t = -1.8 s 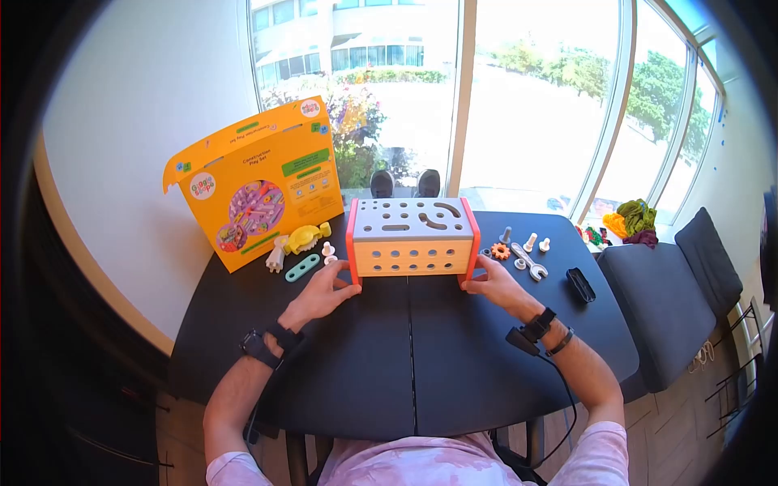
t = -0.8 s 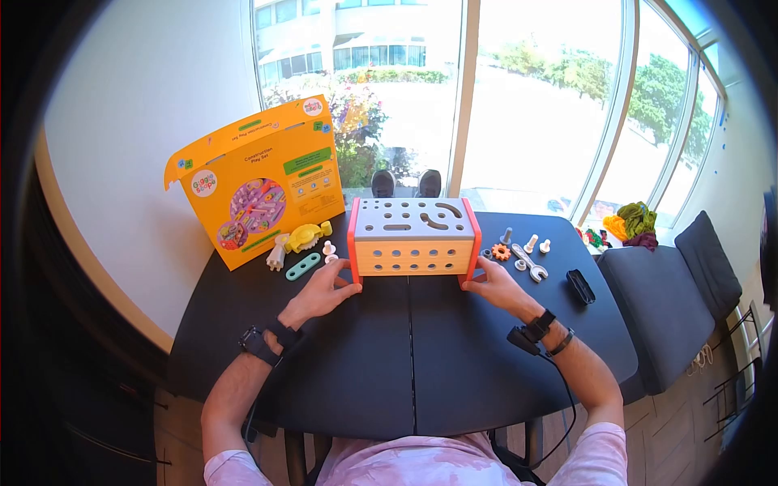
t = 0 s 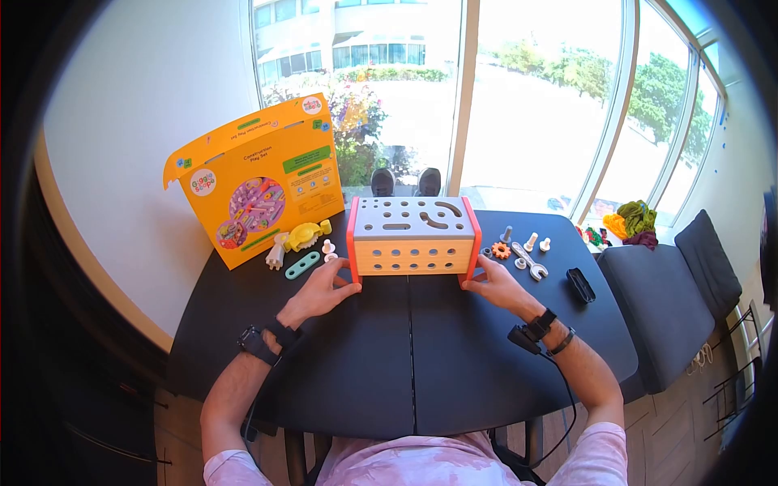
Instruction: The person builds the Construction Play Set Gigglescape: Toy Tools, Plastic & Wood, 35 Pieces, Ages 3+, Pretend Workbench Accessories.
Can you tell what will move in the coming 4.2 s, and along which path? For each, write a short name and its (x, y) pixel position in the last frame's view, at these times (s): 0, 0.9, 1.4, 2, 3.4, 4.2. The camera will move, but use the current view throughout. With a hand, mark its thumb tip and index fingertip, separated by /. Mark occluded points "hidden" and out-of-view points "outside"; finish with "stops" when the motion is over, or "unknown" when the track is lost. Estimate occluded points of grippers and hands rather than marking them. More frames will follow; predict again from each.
left hand: (358, 288)/(352, 263) (352, 284)/(343, 261) (341, 277)/(331, 256) (336, 274)/(329, 251) (356, 283)/(355, 263) (357, 211)/(340, 235)
right hand: (465, 284)/(465, 263) (520, 244)/(521, 232) (548, 246)/(541, 243) (545, 246)/(539, 244) (476, 284)/(475, 268) (473, 210)/(473, 225)

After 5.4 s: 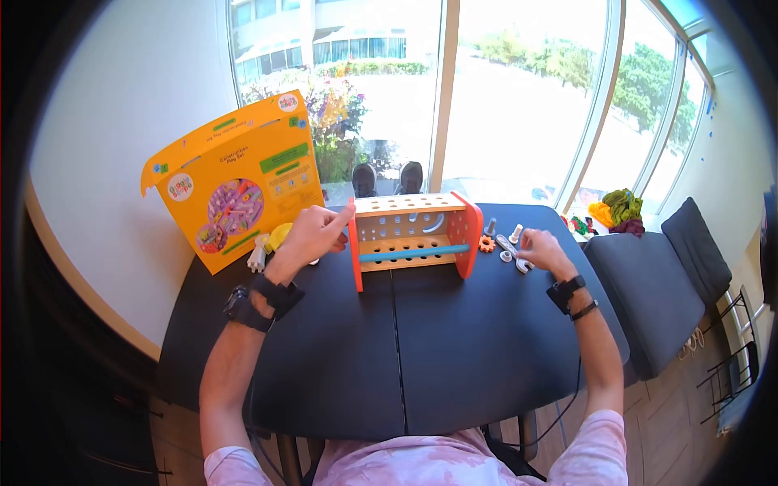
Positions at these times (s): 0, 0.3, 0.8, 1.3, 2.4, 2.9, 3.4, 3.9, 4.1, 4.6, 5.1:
light gray toy wrench: (513, 253) (513, 251) (514, 253) (496, 270) (497, 291) (502, 290) (455, 287) (383, 280) (382, 280) (382, 283) (376, 308)
white toy nut: (314, 261) (314, 261) (314, 261) (314, 261) hidden (311, 261) (326, 260) (363, 276) (367, 277) (371, 268) (370, 281)
left hand: (353, 211)/(342, 235) (315, 208)/(311, 225) (287, 222)/(284, 228) (310, 259)/(307, 254) (353, 246)/(351, 214) (315, 259)/(310, 256) (325, 256)/(327, 263) (353, 272)/(363, 274) (359, 274)/(368, 277) (357, 261)/(373, 267) (370, 277)/(369, 288)
right hand: (517, 254)/(524, 249) (519, 261)/(528, 252) (523, 238)/(530, 235) (502, 263)/(510, 251) (500, 292)/(507, 272) (515, 303)/(521, 297) (486, 298)/(486, 287) (437, 290)/(416, 272) (437, 292)/(411, 274) (423, 311)/(406, 282) (405, 328)/(389, 315)

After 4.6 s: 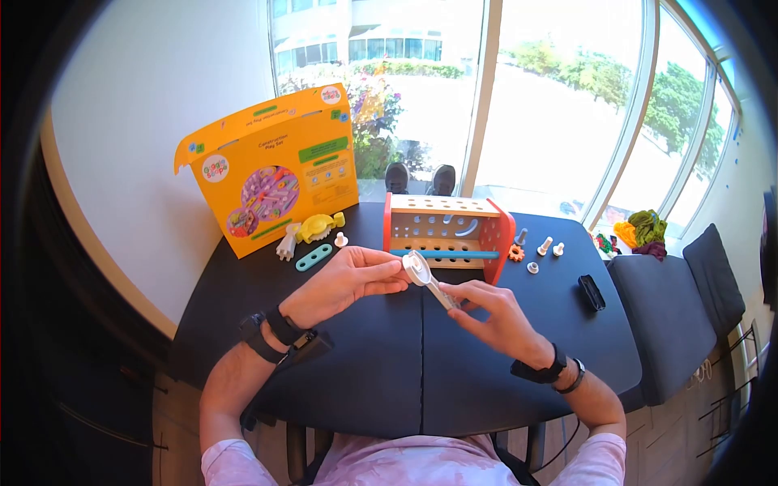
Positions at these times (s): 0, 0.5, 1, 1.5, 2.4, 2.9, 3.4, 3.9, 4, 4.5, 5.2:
light gray toy wrench: (432, 283) (417, 309) (419, 302) (409, 278) (403, 265) (399, 258) stops
white toy bolt: (340, 241) (340, 241) (340, 241) (345, 238) (376, 234) (377, 235) hidden hidden hidden hidden hidden
left hand: (395, 259)/(410, 267) (405, 276)/(401, 287) (347, 235)/(337, 235) (344, 233)/(340, 223) (378, 233)/(377, 231) (379, 234)/(378, 233) (382, 236)/(387, 232) (377, 238)/(383, 227) (378, 240)/(383, 231) (378, 234)/(380, 231) (379, 230)/(382, 234)
right hand: (455, 314)/(441, 284) (435, 329)/(419, 315) (435, 319)/(421, 310) (416, 286)/(408, 279) unknown

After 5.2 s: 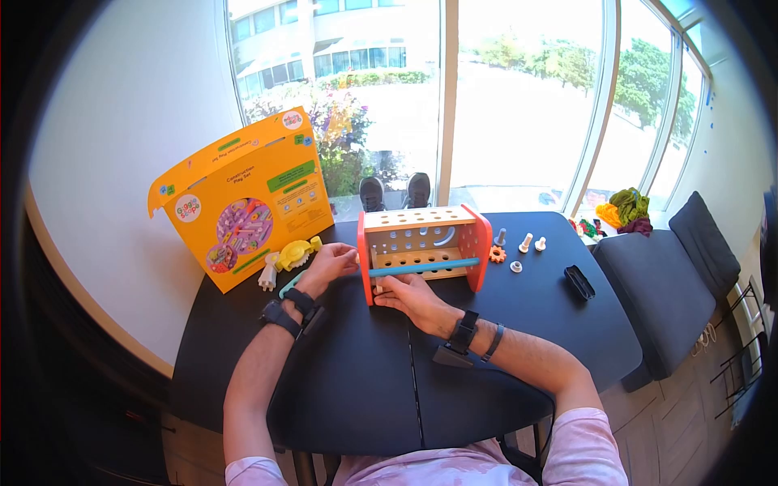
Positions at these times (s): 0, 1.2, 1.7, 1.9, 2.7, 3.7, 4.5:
light gray toy wrench: (377, 273) (378, 274) (377, 275) (377, 275) (379, 275) (412, 312) (374, 254)
left hand: (356, 250)/(360, 253) (359, 254)/(359, 245) (359, 256)/(357, 245) (359, 256)/(357, 246) (361, 252)/(351, 245) (364, 255)/(359, 228) (375, 272)/(387, 258)
right hand: (381, 278)/(373, 282) (381, 279)/(373, 284) (381, 279)/(372, 283) (381, 280)/(372, 284) (383, 280)/(372, 283) (425, 331)/(411, 330) (470, 318)/(472, 320)

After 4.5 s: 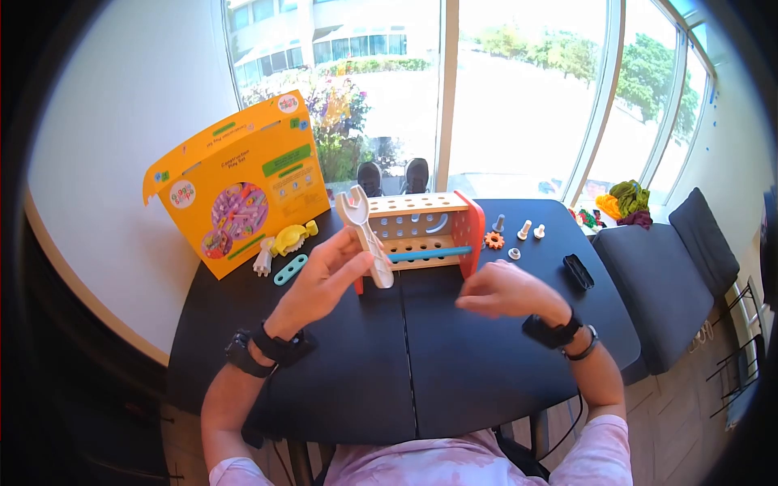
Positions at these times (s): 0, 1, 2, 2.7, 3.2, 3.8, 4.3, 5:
light gray toy wrench: (367, 237) (390, 286) (402, 276) (424, 299) (421, 284) (418, 270) (422, 263) (431, 241)
gray toy nut: hidden (499, 220) (428, 256) (431, 265) (425, 251) (417, 241) (421, 237) (427, 221)
gray toy bolt: (498, 225) (498, 225) (498, 225) (498, 225) hidden hidden (486, 201) (422, 190)
left hand: (367, 256)/(381, 241) (380, 303)/(377, 288) (389, 298)/(394, 276) (419, 312)/(437, 296) (417, 291)/(432, 279) (413, 274)/(426, 268) (415, 265)/(429, 261) (429, 240)/(439, 243)
right hand: (466, 304)/(468, 306) (496, 222)/(498, 211) (445, 250)/(426, 249) (435, 259)/(437, 253) (475, 214)/(475, 196) (496, 218)/(487, 214) (480, 207)/(484, 201) (416, 181)/(428, 177)

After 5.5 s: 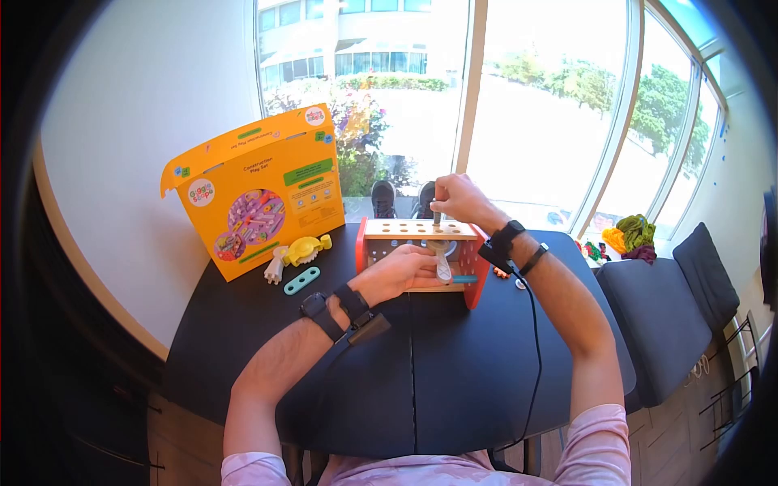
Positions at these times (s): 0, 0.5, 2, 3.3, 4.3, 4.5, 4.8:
right hand: (433, 206)/(443, 202) (432, 207)/(443, 202) (430, 219)/(436, 215) (429, 216)/(444, 220) stops

